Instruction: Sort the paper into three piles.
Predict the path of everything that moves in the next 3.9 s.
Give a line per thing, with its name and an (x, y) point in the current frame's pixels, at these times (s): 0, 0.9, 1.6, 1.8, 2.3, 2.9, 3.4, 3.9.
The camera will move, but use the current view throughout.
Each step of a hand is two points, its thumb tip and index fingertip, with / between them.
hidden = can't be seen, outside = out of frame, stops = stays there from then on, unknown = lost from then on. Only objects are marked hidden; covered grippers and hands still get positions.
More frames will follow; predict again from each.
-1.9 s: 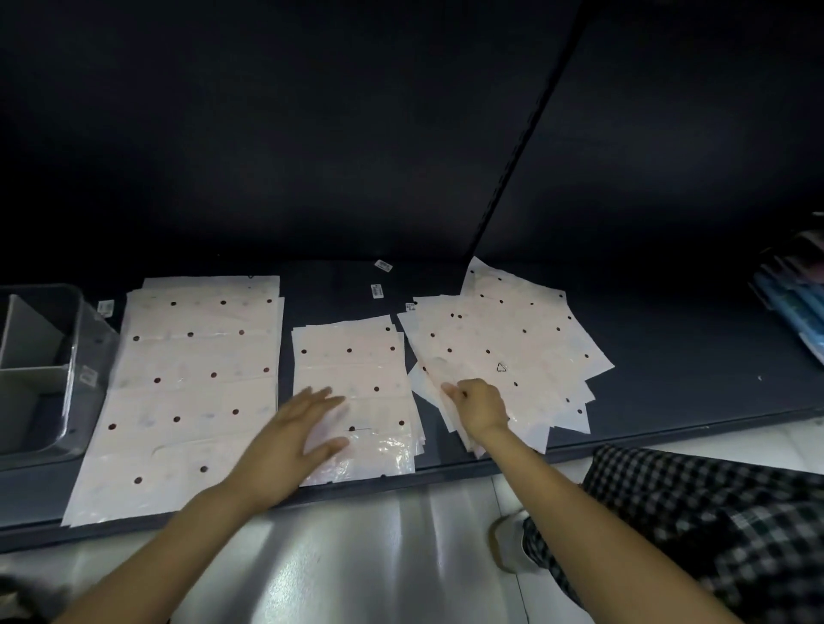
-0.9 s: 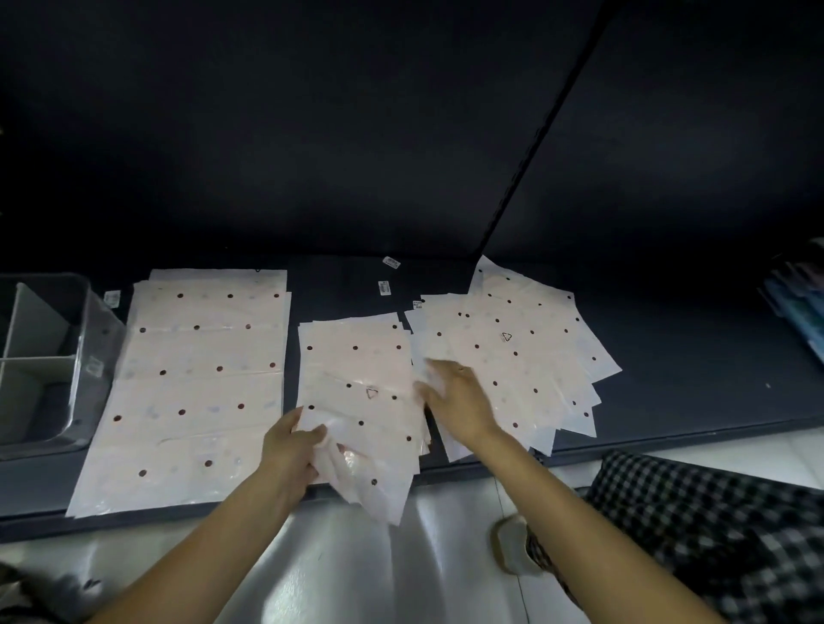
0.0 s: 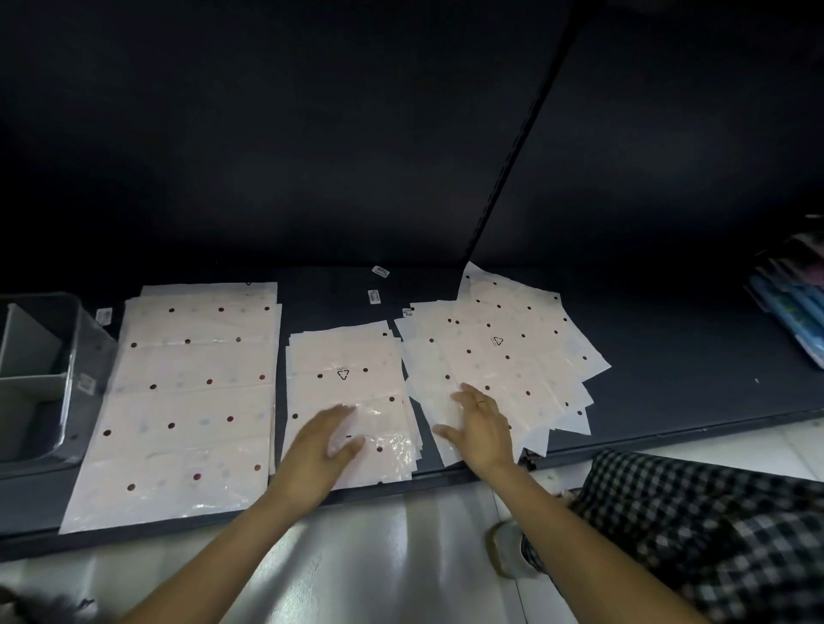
large pink dotted bag: (500, 377) (281, 438) (184, 411) (182, 412) hidden hidden hidden hidden
large pink dotted bag: hidden (498, 373) (469, 369) (400, 355) (263, 412) (188, 423) (179, 413) (179, 413)
left hand: (361, 433)/(352, 397) (244, 380)/(203, 343) (286, 394)/(276, 350) (350, 392)/(333, 371) (185, 424)/(171, 415) (261, 470)/(249, 427) (252, 453)/(242, 407) (260, 444)/(253, 401)
right hand: (437, 421)/(452, 400) (451, 373)/(455, 363) (481, 368)/(475, 371) (422, 363)/(419, 364) (366, 411)/(364, 386) (492, 398)/(493, 395) (460, 396)/(470, 387) (510, 381)/(512, 386)

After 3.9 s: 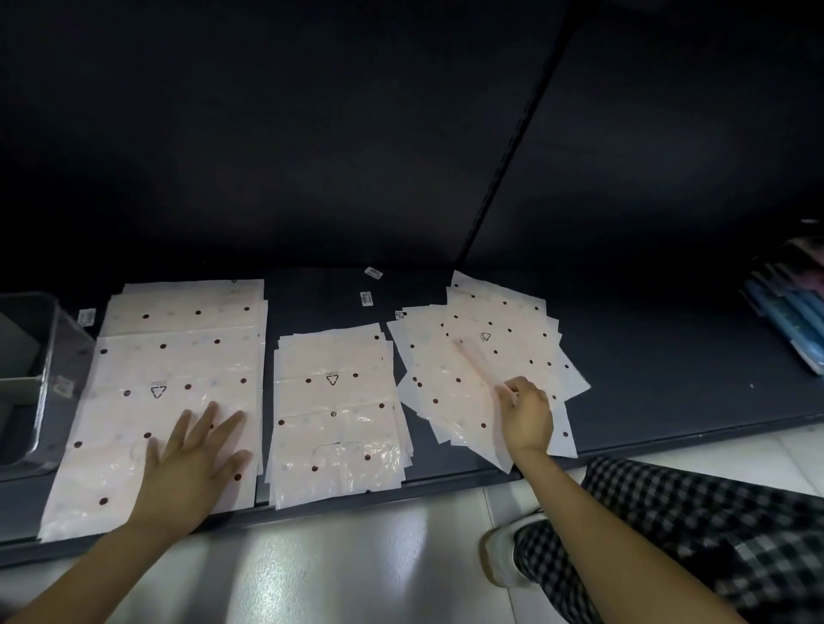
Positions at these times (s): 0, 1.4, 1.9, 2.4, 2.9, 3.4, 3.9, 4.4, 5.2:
small pink dotted bag: (489, 380) (381, 441) (359, 447) (359, 447) (359, 447) (351, 425) (380, 489) stops
large pink dotted bag: hidden (473, 371) (372, 382) (219, 420) (172, 422) (161, 417) stops
small pink dotted bag: hidden hidden hidden hidden hidden hidden (473, 372) (458, 373) (337, 411)
left hand: (246, 450)/(240, 405) (360, 426)/(343, 387) (245, 338)/(300, 363) (169, 394)/(141, 344) (242, 418)/(222, 383) (253, 461)/(247, 414) (301, 480)/(290, 480) (336, 473)/(329, 410) (328, 446)/(345, 412)
right hand: (504, 385)/(506, 391) (463, 373)/(457, 380) (340, 379)/(337, 385) (368, 399)/(378, 370) (387, 400)/(401, 373) (399, 370)/(395, 374) (459, 396)/(483, 373) (450, 362)/(442, 374) (343, 380)/(346, 345)

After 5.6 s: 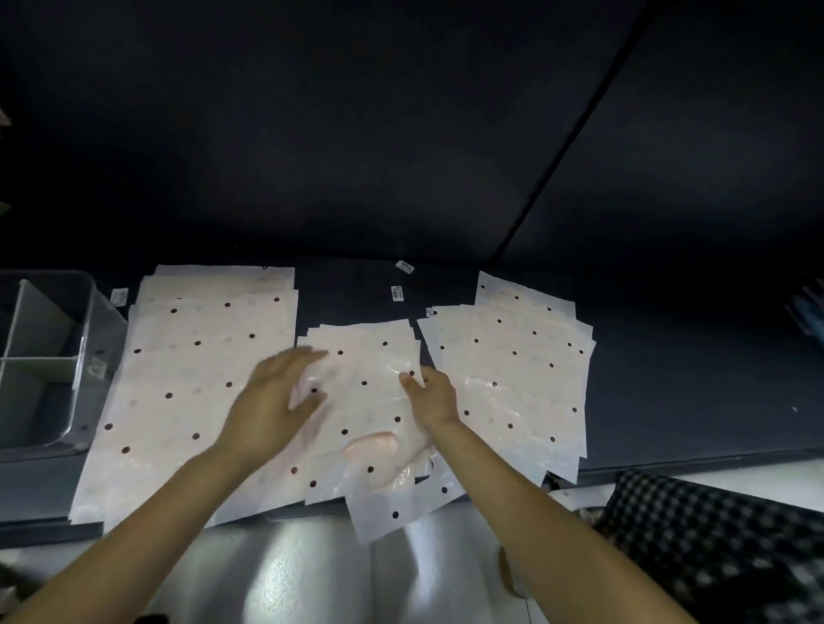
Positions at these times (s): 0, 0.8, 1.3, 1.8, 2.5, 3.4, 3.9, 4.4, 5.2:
large pink dotted bag: (509, 386) (495, 379) (331, 400) (206, 412) (183, 412) hidden hidden hidden hidden
large pink dotted bag: hidden hidden (511, 383) (518, 384) (325, 437) (230, 405) (206, 408) stops
small pink dotted bag: hidden hidden hidden hidden hidden (498, 383) (494, 384) (387, 451) (410, 438)
left hand: (321, 390)/(325, 347) (378, 457)/(382, 405) (260, 374)/(282, 377) (160, 466)/(140, 462) (274, 422)/(268, 413) (165, 454)/(146, 448) (171, 444)/(138, 409) (246, 478)/(226, 419) (392, 432)/(376, 394)
right hand: (402, 372)/(403, 382) (482, 365)/(472, 370) (341, 386)/(326, 376) (518, 417)/(519, 416) (347, 433)/(345, 413) (500, 401)/(509, 394) (506, 389)/(505, 393) (343, 424)/(352, 428) (498, 408)/(500, 412)

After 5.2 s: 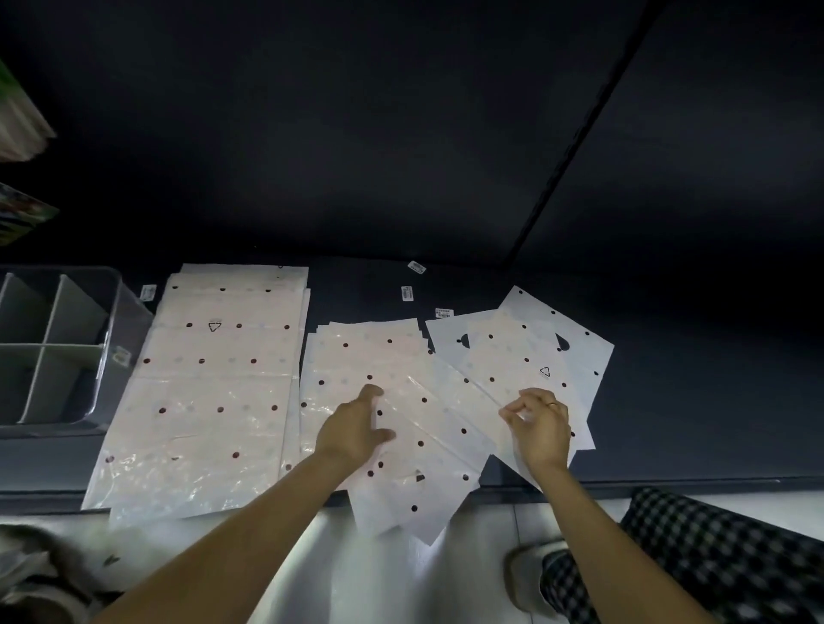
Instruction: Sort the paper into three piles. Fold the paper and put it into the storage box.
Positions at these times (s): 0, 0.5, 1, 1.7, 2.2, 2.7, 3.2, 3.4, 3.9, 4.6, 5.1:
small pink dotted bag: (412, 437) (368, 422) (367, 412) (367, 412) (367, 412) hidden hidden hidden hidden hidden hidden
large pink dotted bag: (515, 392) (509, 392) (463, 358) (215, 418) (206, 419) (204, 417) (204, 417) (204, 417) (204, 417) (204, 417) (189, 491)
small pink dotted bag: (569, 341) (569, 341) (569, 341) (569, 341) (500, 388) (345, 408) (351, 404) (352, 405) hidden hidden hidden
small pink dotted bag: (457, 341) (457, 341) (457, 341) (457, 341) (457, 341) (457, 341) (480, 372) (472, 424) (335, 410) (382, 405) (382, 405)
left hand: (392, 430)/(379, 392) (334, 404)/(306, 364) (415, 495)/(387, 392) (170, 351)/(128, 291) (272, 410)/(265, 354) (322, 407)/(323, 372) (314, 370)/(312, 330) (294, 371)/(289, 327) (215, 475)/(230, 409) (152, 546)/(193, 461) (107, 508)/(136, 490)
right hand: (504, 412)/(505, 416) (506, 412)/(509, 413) (474, 350)/(469, 354) (492, 418)/(509, 397) (503, 383)/(500, 394) (409, 358)/(404, 367) (475, 408)/(484, 414) (463, 376)/(472, 392) (349, 352)/(351, 358) (249, 553)/(240, 458) (236, 477)/(253, 504)

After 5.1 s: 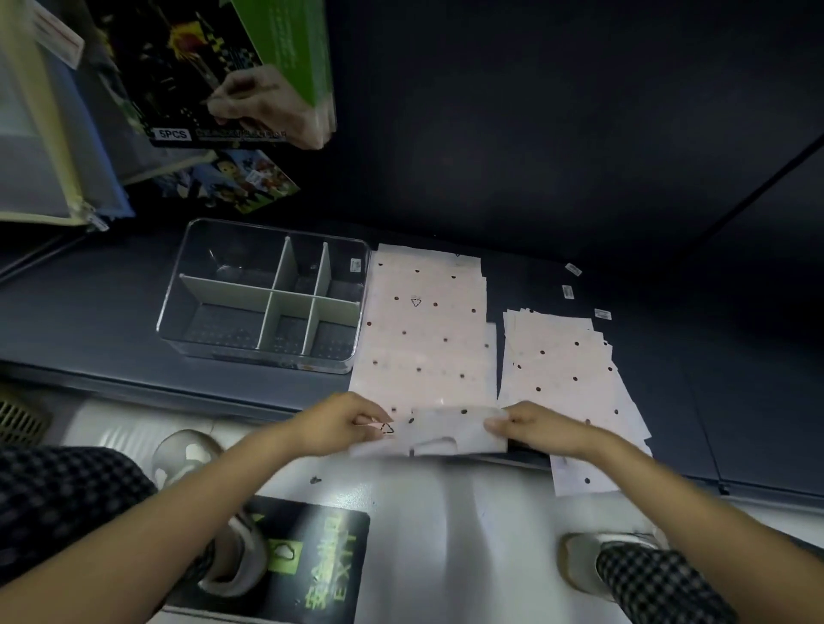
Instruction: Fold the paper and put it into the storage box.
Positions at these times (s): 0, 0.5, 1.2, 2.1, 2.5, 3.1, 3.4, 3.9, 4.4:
large pink dotted bag: (431, 428) (437, 411) (429, 391) (425, 371) (426, 370) (422, 372) stops
left hand: (382, 430)/(392, 421) (412, 435)/(426, 406) (411, 474)/(423, 415) (409, 460)/(410, 396) (410, 462)/(411, 396) (413, 469)/(412, 400) (388, 468)/(392, 398) (377, 439)/(368, 389) (383, 421)/(377, 389)
right hand: (482, 422)/(496, 445) (487, 379)/(492, 391) (483, 351)/(484, 362) (480, 338)/(487, 328) (486, 344)/(492, 345) (398, 443)/(408, 405) (452, 459)/(469, 420) (447, 427)/(447, 416) (468, 433)/(451, 408)

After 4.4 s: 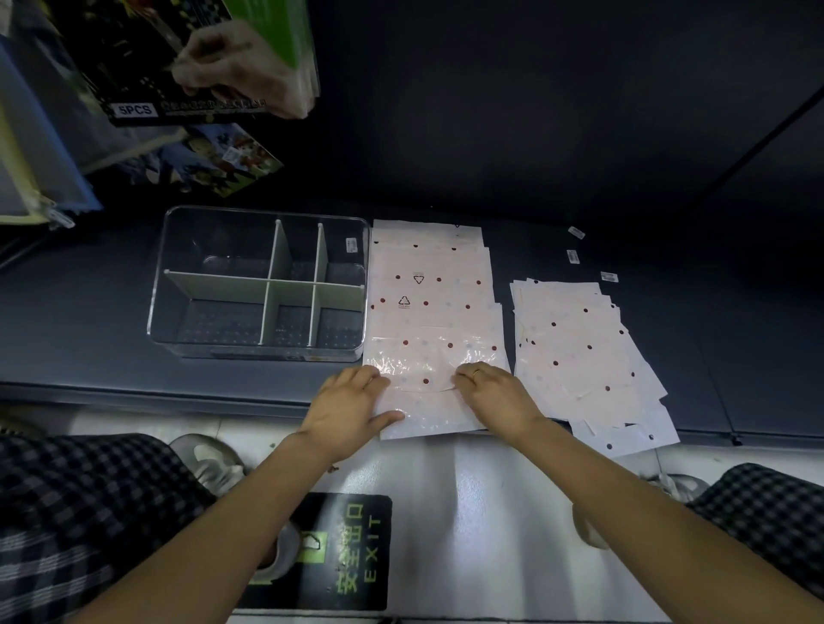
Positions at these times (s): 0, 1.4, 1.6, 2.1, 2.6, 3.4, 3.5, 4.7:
large pink dotted bag: (431, 350) (430, 368) (431, 367) (434, 357) (435, 359) (435, 363) (435, 363) (477, 317)
left hand: (402, 407)/(390, 374) (384, 395)/(373, 361) (383, 384)/(366, 354) (435, 386)/(429, 353) (439, 370)/(427, 329) (429, 382)/(411, 334) (420, 390)/(400, 338) (469, 307)/(484, 323)
right hand: (487, 410)/(467, 387) (478, 369)/(475, 376) (482, 352)/(473, 359) (484, 351)/(472, 354) (484, 350)/(474, 350) (444, 389)/(473, 347) (451, 389)/(484, 347) (509, 279)/(494, 284)

